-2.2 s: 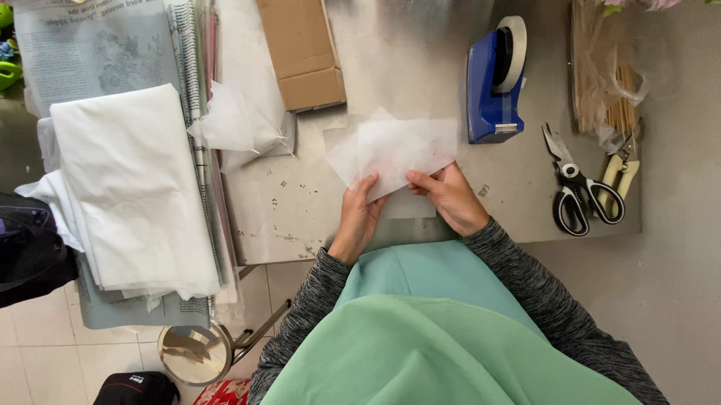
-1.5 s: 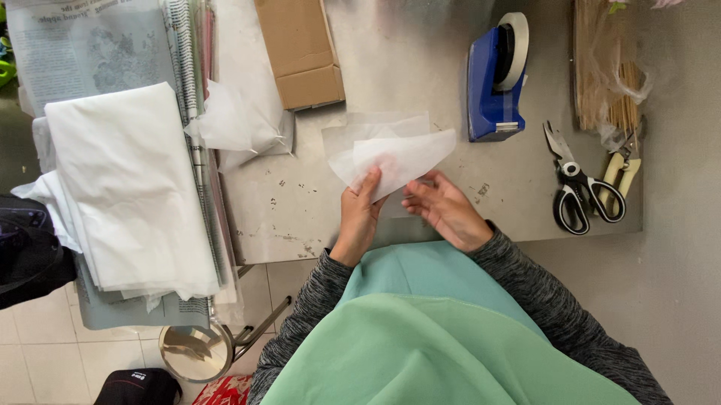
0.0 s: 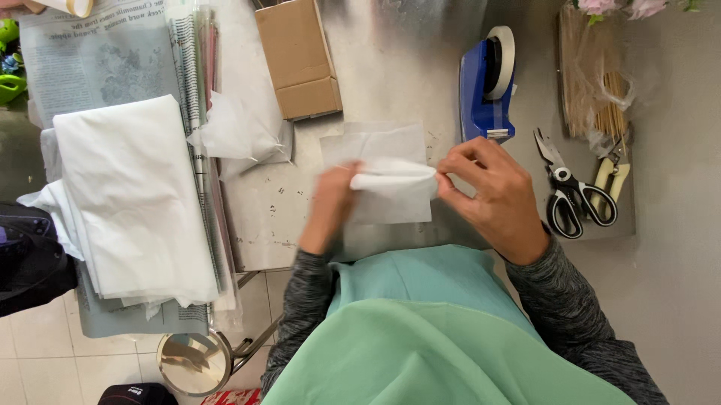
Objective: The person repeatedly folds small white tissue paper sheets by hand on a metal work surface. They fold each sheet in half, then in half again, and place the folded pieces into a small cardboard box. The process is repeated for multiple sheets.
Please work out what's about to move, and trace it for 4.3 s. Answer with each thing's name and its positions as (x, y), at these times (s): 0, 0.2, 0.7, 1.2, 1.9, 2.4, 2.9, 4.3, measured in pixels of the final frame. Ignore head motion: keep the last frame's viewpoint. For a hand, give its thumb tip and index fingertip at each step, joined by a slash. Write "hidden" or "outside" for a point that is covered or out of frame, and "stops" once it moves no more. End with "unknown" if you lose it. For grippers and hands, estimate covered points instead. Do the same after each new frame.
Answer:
white tissue paper sheet: (394, 180) (385, 188) (390, 219) (381, 243) (376, 235) (387, 191) (386, 196) (353, 209)
left hand: (357, 178)/(365, 166) (341, 168)/(339, 128) (401, 193)/(407, 216) (401, 192)/(408, 219) (409, 197)/(410, 217) (408, 180)/(406, 182) (407, 189)/(405, 185) (343, 159)/(345, 161)
right hand: (438, 174)/(437, 172) (415, 187)/(416, 187) (411, 196)/(413, 195) (404, 193)/(410, 190) (414, 196)/(415, 195) (418, 180)/(422, 171) (416, 185)/(421, 186) (506, 123)/(508, 125)

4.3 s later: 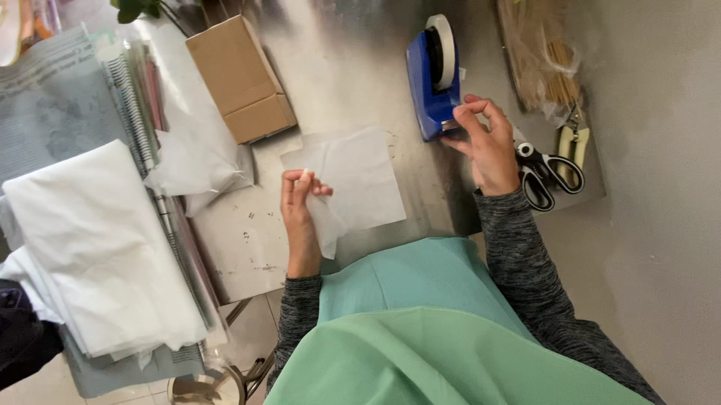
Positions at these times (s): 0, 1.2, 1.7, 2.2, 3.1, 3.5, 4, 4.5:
white tissue paper sheet: (323, 222) (355, 226) (333, 228) (304, 204) (330, 213) (325, 230) (317, 200) (295, 239)
left hand: (304, 173)/(307, 175) (354, 170)/(362, 169) (336, 179)/(341, 179) (325, 173)/(330, 174) (353, 188)/(346, 182) (353, 194)/(355, 193) (345, 188)/(329, 183) (339, 196)/(342, 202)
right hand: (458, 109)/(461, 110) (378, 189)/(367, 134) (343, 175)/(341, 132) (332, 172)/(331, 143) (357, 180)/(359, 175) (357, 189)/(349, 173) (344, 182)/(343, 178) (329, 190)/(326, 190)

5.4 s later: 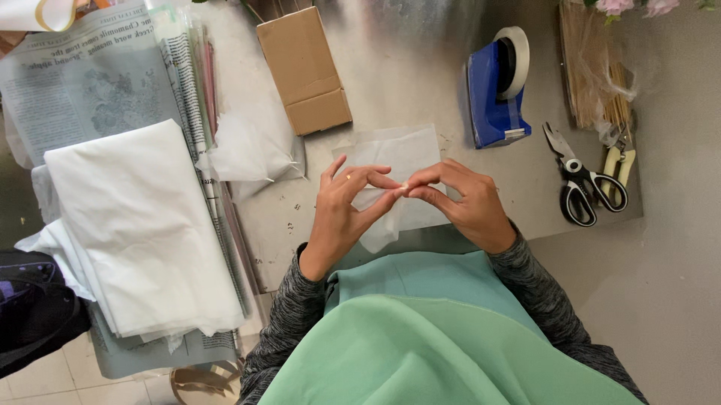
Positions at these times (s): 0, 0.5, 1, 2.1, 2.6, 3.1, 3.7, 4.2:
white tissue paper sheet: (382, 224) (368, 235) (383, 207) (351, 199) (342, 173) (353, 164) (362, 216) (273, 189)
white tissue paper sheet: (397, 166) (397, 166) (397, 166) (397, 166) (397, 166) (397, 166) (397, 166) (385, 185)
left hand: (402, 193)/(395, 186) (395, 191)/(399, 200) (406, 182)/(398, 179) (367, 199)/(379, 215) (382, 209)/(375, 183) (387, 229)/(346, 190) (368, 223)/(361, 209) (267, 196)/(261, 182)
right hand: (409, 189)/(405, 184) (403, 187)/(404, 187) (413, 175)/(417, 173) (402, 187)/(399, 188) (395, 193)/(392, 195) (394, 182)/(392, 206) (383, 191)/(384, 215) (401, 155)/(416, 151)

